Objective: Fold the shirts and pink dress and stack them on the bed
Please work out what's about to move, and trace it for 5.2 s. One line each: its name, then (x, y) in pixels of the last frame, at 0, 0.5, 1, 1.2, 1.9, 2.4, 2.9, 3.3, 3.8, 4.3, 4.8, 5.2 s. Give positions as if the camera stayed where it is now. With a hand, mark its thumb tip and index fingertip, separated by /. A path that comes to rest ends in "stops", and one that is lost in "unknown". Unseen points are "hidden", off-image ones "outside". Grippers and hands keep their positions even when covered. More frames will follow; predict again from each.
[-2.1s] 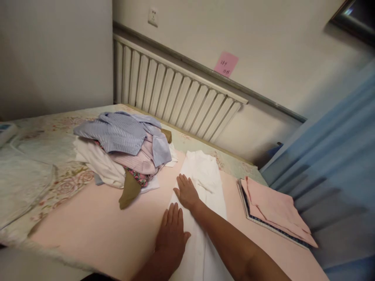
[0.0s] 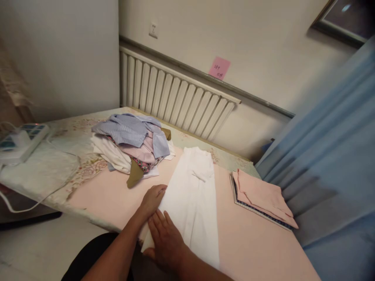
left hand: (163, 192)/(167, 188) (158, 207)/(162, 202) (146, 225)/(151, 216) (146, 230)/(150, 224) (148, 229)/(146, 234) (150, 240)/(152, 235) (173, 253)/(176, 235) (208, 233)/(213, 219) (206, 236)/(212, 219) (208, 236)/(213, 220) (201, 246)/(205, 231) (147, 245)/(171, 228)
right hand: (145, 251)/(149, 218) outside/(145, 256) (204, 239)/(201, 222) (205, 239)/(202, 224) (223, 227)/(221, 220) (219, 260)/(221, 263) (237, 259)/(231, 248) (214, 228)/(211, 215) (210, 197)/(212, 188) (212, 219)/(212, 205) outside/(222, 253) outside/(234, 259)

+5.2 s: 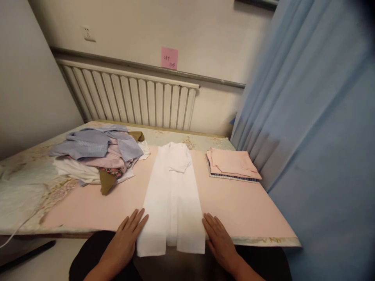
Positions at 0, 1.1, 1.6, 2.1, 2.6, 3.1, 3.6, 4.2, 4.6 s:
white shirt: (173, 197) (173, 197) (177, 199) (176, 184) (177, 189) stops
left hand: (128, 236)/(148, 216) (149, 219)/(158, 205) (153, 223)/(160, 220) (153, 199)/(153, 202) (150, 210)/(151, 211) (147, 211)/(150, 209) (182, 201)/(184, 190) (187, 202)/(188, 190) (184, 194)/(184, 183)
right hand: (213, 237)/(203, 220) (194, 215)/(188, 204) (202, 216)/(198, 216) (199, 195)/(203, 199) (204, 206)/(208, 207) (206, 206)/(210, 209) (205, 205)/(209, 209) (206, 205)/(206, 210) (206, 206)/(204, 209)

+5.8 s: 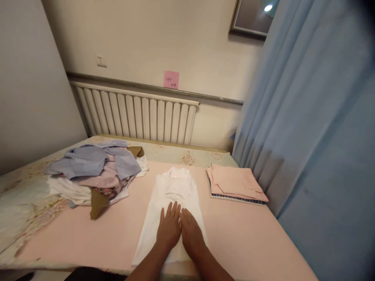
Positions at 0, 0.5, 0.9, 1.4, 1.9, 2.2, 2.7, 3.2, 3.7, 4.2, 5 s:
right hand: (183, 224)/(179, 213) (186, 222)/(185, 210) (186, 223)/(186, 210) (190, 225)/(191, 213) (194, 230)/(193, 217) (194, 230)/(193, 217) (195, 229)/(194, 218) (194, 230)/(193, 217) (196, 231)/(193, 219) (187, 193)/(186, 195) (186, 193)/(186, 198)

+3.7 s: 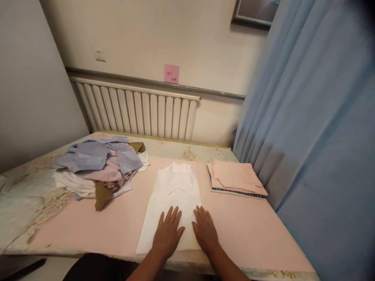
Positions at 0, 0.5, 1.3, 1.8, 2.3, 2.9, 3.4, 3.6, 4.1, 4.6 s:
right hand: (196, 222)/(194, 212) (188, 186)/(186, 189) (186, 186)/(187, 191) (187, 188)/(186, 191) (187, 187)/(186, 189) (186, 188)/(188, 192) (182, 186)/(184, 189) (183, 192)/(182, 191) (182, 185)/(179, 184) (183, 229)/(177, 218)

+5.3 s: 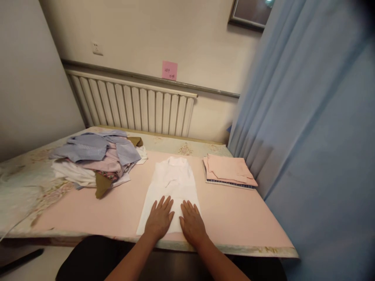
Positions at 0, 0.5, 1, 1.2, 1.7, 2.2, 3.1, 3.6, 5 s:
left hand: (172, 212)/(174, 200) (160, 213)/(161, 201) (156, 212)/(155, 201) (164, 206)/(165, 195) (158, 205)/(157, 195) (150, 236)/(155, 217) (133, 236)/(152, 226) (129, 244)/(151, 225) (129, 247)/(151, 224)
right hand: (182, 217)/(180, 204) (182, 217)/(181, 205) (182, 217)/(180, 205) (182, 217)/(180, 205) (182, 216)/(180, 205) (185, 233)/(182, 218) (198, 237)/(190, 230) (199, 224)/(193, 216) (196, 223)/(191, 214)

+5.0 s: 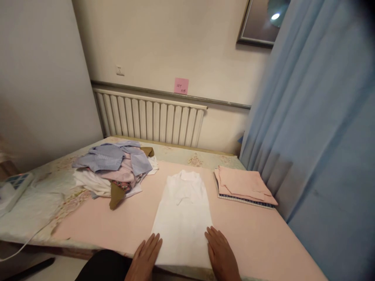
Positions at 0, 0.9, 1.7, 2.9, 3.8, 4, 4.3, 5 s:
left hand: (141, 265)/(163, 241) (149, 242)/(155, 230) (167, 205)/(171, 201) stops
right hand: (211, 245)/(205, 234) (213, 243)/(204, 232) (215, 241)/(205, 231) (214, 240)/(204, 228) (209, 234)/(202, 223) stops

